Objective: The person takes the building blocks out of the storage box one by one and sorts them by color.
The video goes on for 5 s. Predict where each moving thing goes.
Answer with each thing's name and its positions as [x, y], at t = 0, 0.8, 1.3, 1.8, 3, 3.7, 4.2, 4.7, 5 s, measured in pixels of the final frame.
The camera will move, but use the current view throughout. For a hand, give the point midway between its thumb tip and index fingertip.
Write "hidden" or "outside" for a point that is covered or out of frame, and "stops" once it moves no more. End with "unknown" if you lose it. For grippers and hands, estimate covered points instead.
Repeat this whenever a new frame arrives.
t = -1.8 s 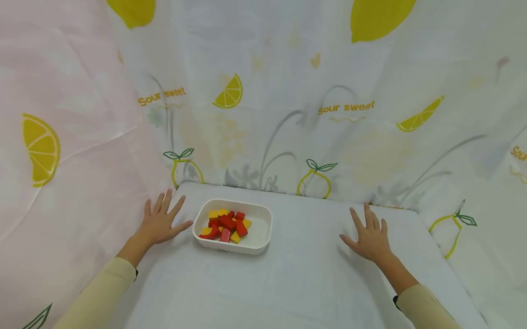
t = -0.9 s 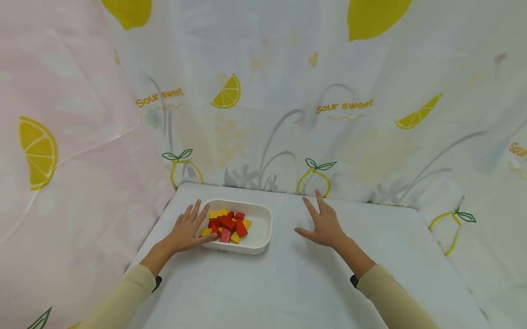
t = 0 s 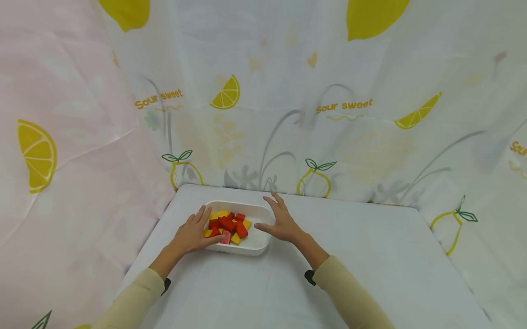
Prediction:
white plastic storage box: [234, 228] [234, 228] [234, 228] [233, 228] [219, 231] stops
flat red block: [227, 224] [227, 224] [226, 224] [224, 223] [223, 218] [248, 212] [260, 213] [276, 215] [273, 221]
left hand: [212, 223] [209, 224] [208, 224] [206, 225] [192, 228] [193, 228] unknown
right hand: [255, 212] [223, 221] [219, 227] [215, 227] [215, 222] [241, 216] [253, 216] [269, 219] [268, 224]

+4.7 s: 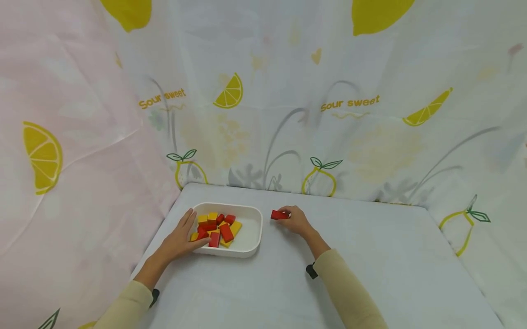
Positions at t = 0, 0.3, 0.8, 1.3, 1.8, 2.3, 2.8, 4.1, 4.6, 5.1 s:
right hand: [273, 218] [272, 223] [273, 224] [275, 224] [274, 223] [274, 222] [274, 221] [278, 205] [268, 202] [242, 216]

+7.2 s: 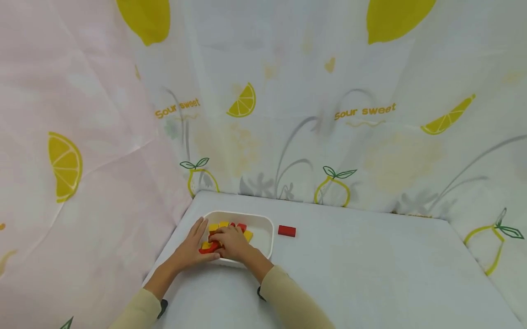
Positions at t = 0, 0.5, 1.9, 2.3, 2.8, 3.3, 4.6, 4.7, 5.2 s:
thick red block: [211, 247] [215, 235] [249, 223] [258, 220] [278, 220] [301, 223] [308, 231] stops
right hand: [205, 249] [211, 237] [240, 225] [252, 223] [274, 223] [297, 227] [308, 235] stops

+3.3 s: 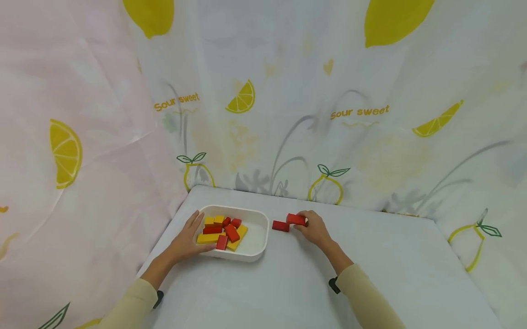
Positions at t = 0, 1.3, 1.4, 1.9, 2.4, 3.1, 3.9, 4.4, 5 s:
right hand: [291, 223] [302, 231] [301, 231] [299, 231] [299, 230] [298, 231] [298, 230] [298, 230] [301, 222]

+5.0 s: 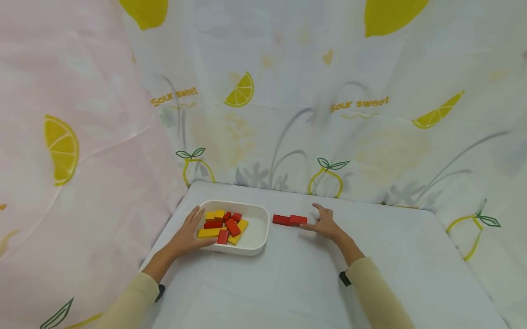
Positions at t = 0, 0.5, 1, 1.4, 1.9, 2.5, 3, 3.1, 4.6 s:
right hand: [302, 216] [299, 209] [282, 210] [259, 215] [233, 219] [222, 220] [222, 229] stops

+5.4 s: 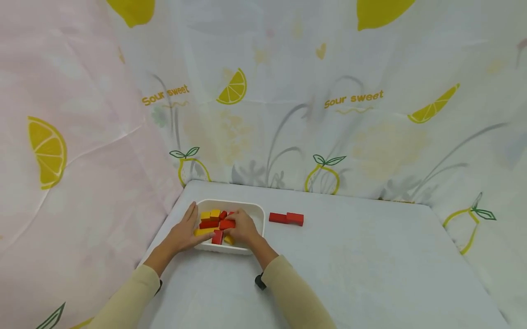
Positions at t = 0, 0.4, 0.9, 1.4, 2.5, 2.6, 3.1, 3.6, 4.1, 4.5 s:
red rectangular block: [227, 224] [228, 220] [240, 219] [269, 217] [319, 222] [319, 222] [313, 222] stops
right hand: [220, 226] [219, 222] [231, 221] [260, 220] [313, 224] [312, 225] stops

